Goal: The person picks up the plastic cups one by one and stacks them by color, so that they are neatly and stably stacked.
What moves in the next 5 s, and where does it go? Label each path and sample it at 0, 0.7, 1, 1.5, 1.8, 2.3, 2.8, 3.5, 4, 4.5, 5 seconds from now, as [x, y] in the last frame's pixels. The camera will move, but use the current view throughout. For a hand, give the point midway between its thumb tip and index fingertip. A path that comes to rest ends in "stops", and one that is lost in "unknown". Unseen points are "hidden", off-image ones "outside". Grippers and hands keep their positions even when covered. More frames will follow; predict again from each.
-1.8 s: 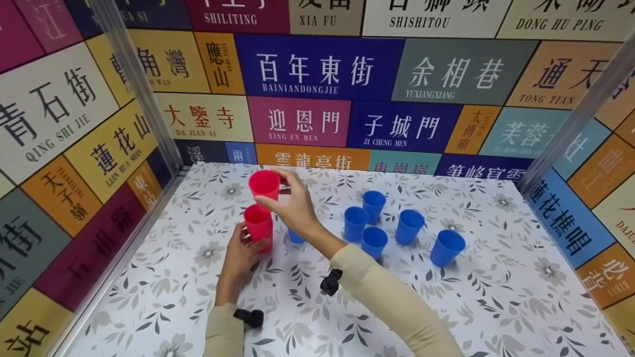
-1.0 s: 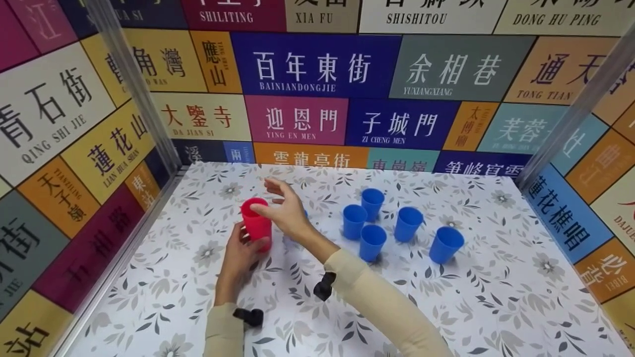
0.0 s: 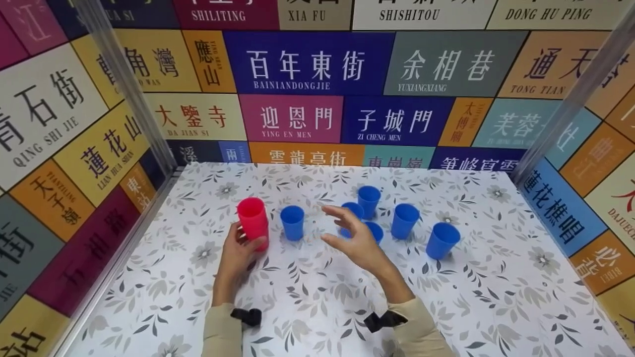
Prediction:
left hand: [265, 224] [265, 224] [265, 224] [265, 224] [264, 224] [258, 220] [242, 210] [243, 199] [288, 200] [300, 207] [297, 216]
right hand: [330, 216] [413, 198] [439, 198] [457, 197] [456, 204] [450, 218] [448, 223] stops

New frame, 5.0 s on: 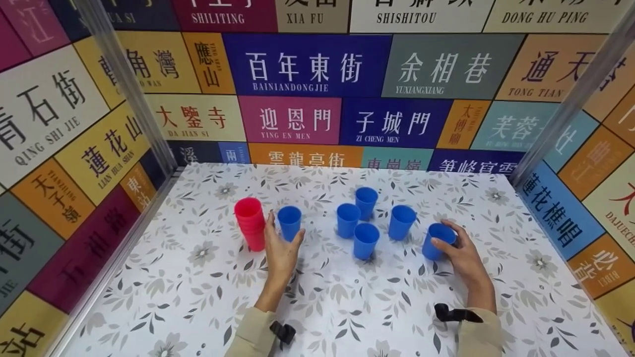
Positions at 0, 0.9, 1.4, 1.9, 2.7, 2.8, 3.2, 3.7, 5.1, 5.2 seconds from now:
blue plastic cup: [290, 222] [289, 220] [290, 218] [303, 203] [338, 181] [344, 178] [368, 183] [403, 191] [447, 220] [447, 221]
left hand: [294, 216] [295, 214] [297, 210] [311, 195] [346, 169] [352, 167] [377, 171] [411, 180] [455, 208] [455, 209]

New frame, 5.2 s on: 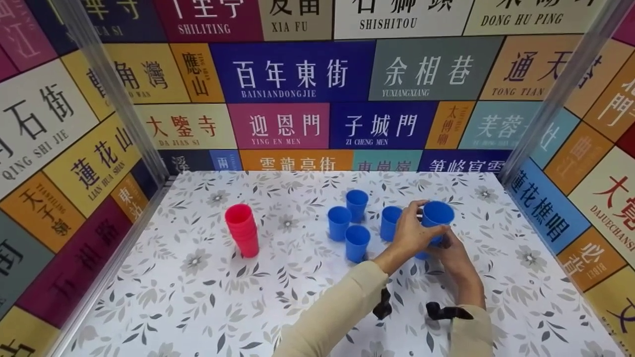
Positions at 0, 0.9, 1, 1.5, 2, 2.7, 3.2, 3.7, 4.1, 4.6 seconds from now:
blue plastic cup: [437, 220] [429, 234] stops
left hand: [443, 208] [438, 210] [436, 208] [411, 207] [386, 211] [365, 219] [359, 225] [360, 230] stops

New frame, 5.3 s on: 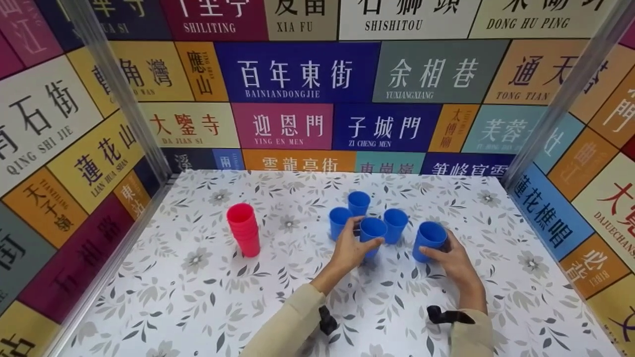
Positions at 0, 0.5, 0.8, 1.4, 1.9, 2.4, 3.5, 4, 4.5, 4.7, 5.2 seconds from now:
blue plastic cup: [372, 237] [386, 230] [396, 225] [411, 222] [423, 215] [434, 213] [433, 233] stops
left hand: [380, 222] [393, 216] [403, 211] [418, 206] [430, 201] [441, 199] [426, 199] [409, 201] [402, 208] [401, 210] [400, 213]

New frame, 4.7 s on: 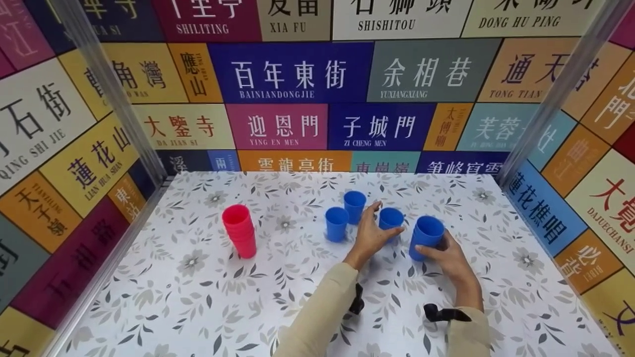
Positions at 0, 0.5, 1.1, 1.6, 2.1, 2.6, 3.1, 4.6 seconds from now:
blue plastic cup: [391, 221] [391, 221] [390, 222] [390, 220] [391, 212] [404, 201] [428, 199] [431, 226]
left hand: [397, 209] [396, 212] [397, 214] [396, 211] [398, 199] [412, 186] [435, 185] [429, 197]

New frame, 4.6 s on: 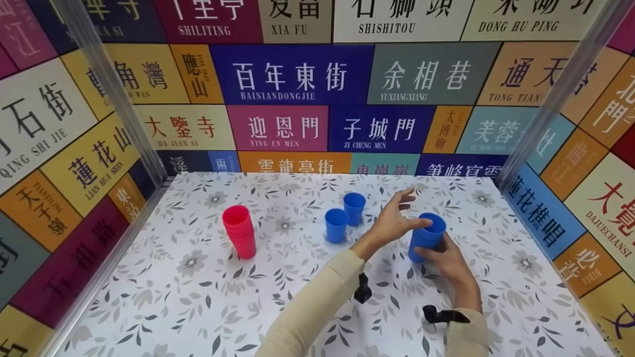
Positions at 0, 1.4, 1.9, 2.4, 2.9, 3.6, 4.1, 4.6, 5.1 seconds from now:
blue plastic cup: [336, 225] [336, 225] [336, 225] [336, 225] [338, 225] [351, 222] [364, 213] [387, 210] [404, 205]
left hand: [428, 199] [357, 193] [345, 202] [342, 211] [345, 215] [360, 212] [373, 202] [396, 199] [413, 193]

